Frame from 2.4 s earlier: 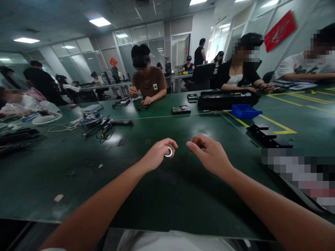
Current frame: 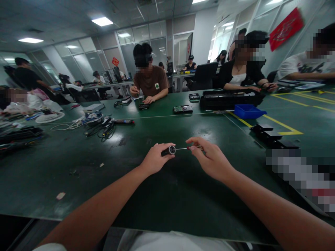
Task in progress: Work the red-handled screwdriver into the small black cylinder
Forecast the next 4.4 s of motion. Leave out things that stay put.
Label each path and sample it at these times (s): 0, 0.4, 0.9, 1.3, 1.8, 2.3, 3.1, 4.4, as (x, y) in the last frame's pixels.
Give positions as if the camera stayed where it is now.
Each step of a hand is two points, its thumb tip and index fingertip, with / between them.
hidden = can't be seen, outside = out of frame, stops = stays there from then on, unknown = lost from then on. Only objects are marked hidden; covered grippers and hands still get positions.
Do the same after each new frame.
red-handled screwdriver: (189, 148) (189, 148) (188, 145) (194, 143) (191, 145) stops
left hand: (174, 155)/(176, 146) (175, 157)/(177, 147) (174, 156)/(176, 146) (175, 157)/(178, 147) (175, 157)/(177, 147) (174, 157)/(177, 147) (175, 157)/(175, 147) (175, 159)/(175, 156)
right hand: (191, 146)/(186, 143) (191, 145)/(187, 139) (191, 143)/(190, 142) (200, 134)/(196, 139) (195, 140)/(192, 142) stops

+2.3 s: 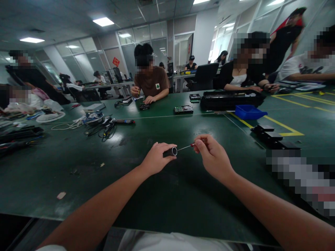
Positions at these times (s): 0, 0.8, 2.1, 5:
left hand: (175, 157)/(178, 147) (176, 157)/(176, 147) (176, 159)/(176, 156) unknown

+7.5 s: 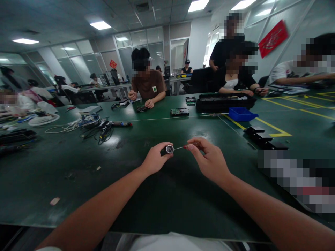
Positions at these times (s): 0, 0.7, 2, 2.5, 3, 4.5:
red-handled screwdriver: (185, 147) (187, 146) (188, 149) (187, 147) (193, 145) (190, 147)
small black cylinder with silver rim: (167, 150) (169, 152) (170, 153) (169, 151) (171, 153) (172, 155)
left hand: (172, 155)/(173, 145) (173, 157)/(176, 147) (175, 158)/(177, 148) (174, 156)/(175, 146) (176, 158)/(178, 147) (176, 161)/(179, 149)
right hand: (189, 145)/(187, 143) (190, 142)/(190, 146) (190, 145)/(187, 138) (190, 145)/(189, 143) (199, 137)/(195, 142) (193, 142)/(191, 146)

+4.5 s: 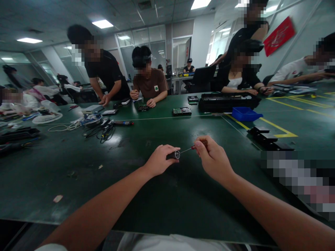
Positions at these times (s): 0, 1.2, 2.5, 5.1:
red-handled screwdriver: (193, 147) (193, 148) (200, 141) (195, 144)
small black cylinder with silver rim: (174, 155) (175, 155) (185, 159) hidden
left hand: (178, 161)/(181, 149) (178, 162)/(181, 150) (189, 165)/(190, 160) unknown
right hand: (196, 141)/(194, 146) (195, 142)/(194, 145) (205, 136)/(202, 139) (198, 138)/(197, 142)

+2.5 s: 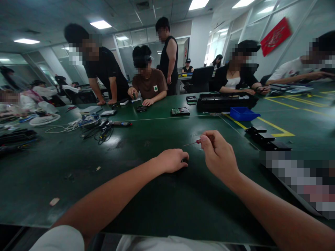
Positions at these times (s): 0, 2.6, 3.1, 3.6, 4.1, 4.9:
red-handled screwdriver: (198, 142) (193, 145) (193, 145) (192, 144) (188, 146) (188, 148)
small black cylinder with silver rim: (183, 160) hidden hidden (27, 160) (130, 134) (170, 155)
right hand: (202, 137)/(200, 140) (196, 139)/(194, 143) (195, 139)/(194, 143) (194, 140)/(193, 143) (190, 144)/(189, 144) (193, 146)/(190, 143)

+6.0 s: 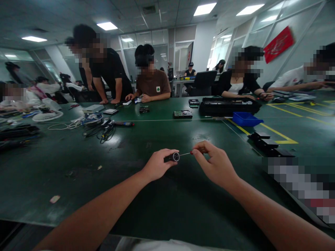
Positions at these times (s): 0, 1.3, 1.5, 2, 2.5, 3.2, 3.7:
right hand: (194, 151)/(192, 151) (194, 149)/(191, 145) (195, 147)/(190, 150) (194, 151)/(191, 143) (195, 150)/(191, 145) (194, 149)/(190, 147) (194, 147)/(193, 146)

